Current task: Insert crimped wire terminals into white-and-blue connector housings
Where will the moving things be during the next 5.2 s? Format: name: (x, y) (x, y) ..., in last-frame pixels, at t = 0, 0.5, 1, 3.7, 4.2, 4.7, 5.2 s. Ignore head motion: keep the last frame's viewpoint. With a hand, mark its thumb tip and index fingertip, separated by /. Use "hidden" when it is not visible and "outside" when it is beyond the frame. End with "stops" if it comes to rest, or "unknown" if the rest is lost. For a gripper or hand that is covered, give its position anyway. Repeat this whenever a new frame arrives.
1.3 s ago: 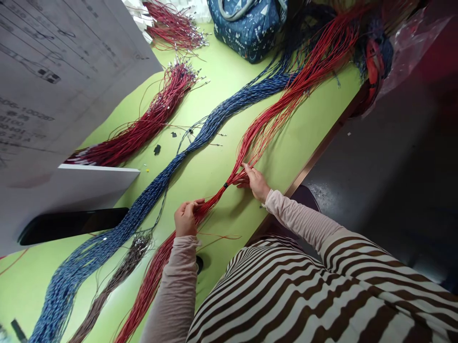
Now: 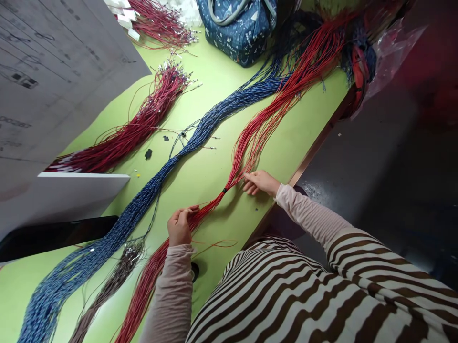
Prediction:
long red wire bundle: (224, 191) (226, 190) (223, 190) (192, 229) outside outside hidden
left hand: (190, 210)/(192, 213) (191, 210)/(193, 212) (191, 209)/(193, 211) (209, 210)/(207, 201) outside/(110, 315) outside/(112, 338) outside
right hand: (242, 172)/(245, 181) (253, 159)/(250, 161) (253, 159)/(253, 162) (232, 184)/(224, 180) (222, 200)/(210, 199) (135, 317)/(119, 314) (122, 328)/(121, 323)

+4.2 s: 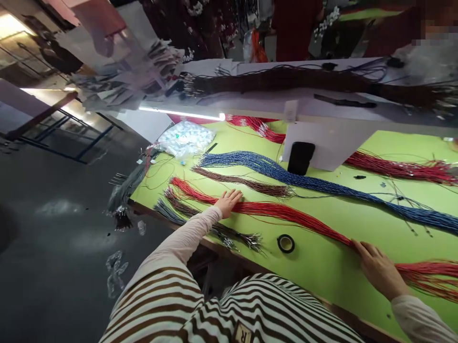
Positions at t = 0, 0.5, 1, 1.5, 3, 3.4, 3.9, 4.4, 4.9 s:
long red wire bundle: (354, 244) (222, 223) (196, 194) (196, 180) stops
short brown wire bundle: (243, 182) (243, 182) (243, 182) (235, 182) (236, 175) (226, 211) (230, 193) (213, 194) (222, 200)
left hand: (228, 210)/(243, 195) (221, 202)/(225, 199) (196, 187)/(201, 188) (208, 178)/(217, 174) (193, 171)/(194, 171) (190, 202)/(192, 201) (194, 184)/(199, 182) (179, 181)/(181, 183) (188, 188)/(194, 185)
right hand: (364, 258)/(349, 242) (246, 211)/(244, 199) (235, 204)/(233, 201) (244, 179)/(244, 176) unknown

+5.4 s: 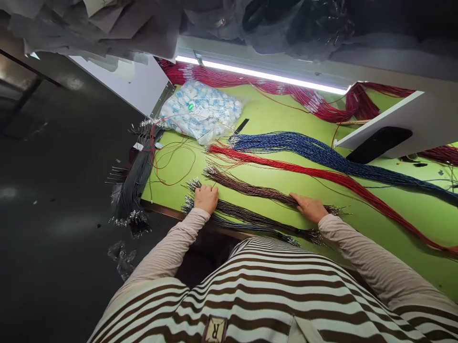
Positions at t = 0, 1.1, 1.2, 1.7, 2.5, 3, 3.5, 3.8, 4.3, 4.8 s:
short brown wire bundle: (261, 191) (261, 188) (260, 191) (260, 197) (263, 194) (267, 199) (258, 197) stops
left hand: (217, 191)/(215, 191) (202, 185)/(205, 181) (203, 186)/(206, 182) (229, 201)/(239, 186) (223, 188)/(234, 186) (229, 190)/(238, 189) (192, 215)/(195, 209) (214, 222)/(214, 215) stops
right hand: (299, 205)/(290, 194) (294, 202)/(285, 195) (290, 204)/(280, 196) (294, 209)/(285, 200) (306, 209)/(296, 197) (317, 210)/(306, 199) (309, 209)/(304, 196) (304, 210)/(301, 197) (292, 224)/(288, 212) (297, 235)/(294, 226)

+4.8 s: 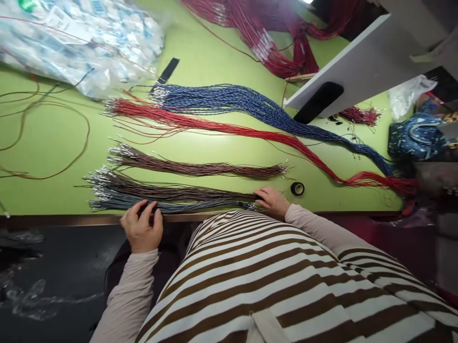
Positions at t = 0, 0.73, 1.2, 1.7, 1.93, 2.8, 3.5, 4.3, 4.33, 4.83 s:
short brown wire bundle: (204, 170) (204, 170) (204, 170) (204, 170) (204, 170) (204, 170) (216, 168) (214, 163) (214, 162) (215, 158)
single thin brown wire: hidden (271, 147) (273, 146) (272, 189) (248, 179) (228, 181) (220, 180) (220, 180) (220, 180) hidden
left hand: (160, 210)/(157, 201) (203, 179)/(205, 168) (221, 184)/(227, 174) (204, 158)/(223, 150) (155, 143)/(169, 143) (174, 166)/(170, 178) (168, 152)/(170, 155) (165, 159)/(169, 157) (166, 158)/(170, 156) (171, 153)/(173, 150)
right hand: (257, 200)/(253, 192) (289, 178)/(288, 178) (309, 163)/(303, 160) (322, 212)/(321, 212) (303, 195)/(294, 195) (272, 179)/(269, 178) (242, 179)/(239, 165) (254, 171)/(248, 164) (255, 170)/(249, 163) (249, 174)/(247, 159)

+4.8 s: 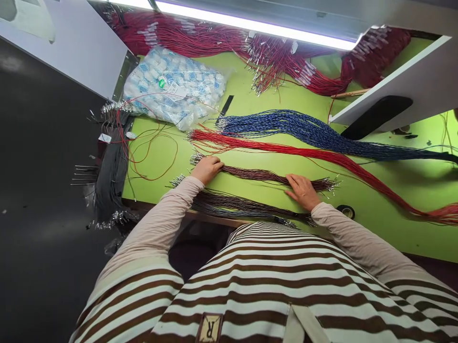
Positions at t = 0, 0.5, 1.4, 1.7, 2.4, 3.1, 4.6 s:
long red wire bundle: (377, 187) (377, 187) (409, 195) (422, 199) (417, 181) (387, 168) hidden
short brown wire bundle: (256, 174) (256, 172) (281, 179) (281, 179) (281, 179) (281, 179) hidden
purple plastic stool: (190, 259) (190, 259) hidden hidden hidden hidden outside
right hand: (286, 190)/(285, 175) (292, 185)/(290, 174) (364, 181)/(367, 171) (391, 191)/(397, 186) (412, 179)/(402, 177) (373, 167)/(368, 158) outside

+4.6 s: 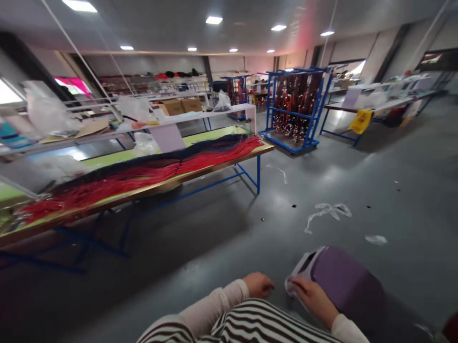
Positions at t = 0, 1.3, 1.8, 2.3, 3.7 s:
long pink wire bundle: hidden (170, 163) (170, 166) (160, 149) (126, 152)
left hand: (267, 295)/(275, 295) (114, 203)/(124, 205) unknown
right hand: (297, 289)/(289, 285) (177, 168)/(177, 170) (180, 166)/(178, 166) (165, 152)/(168, 154) (127, 156)/(130, 163)

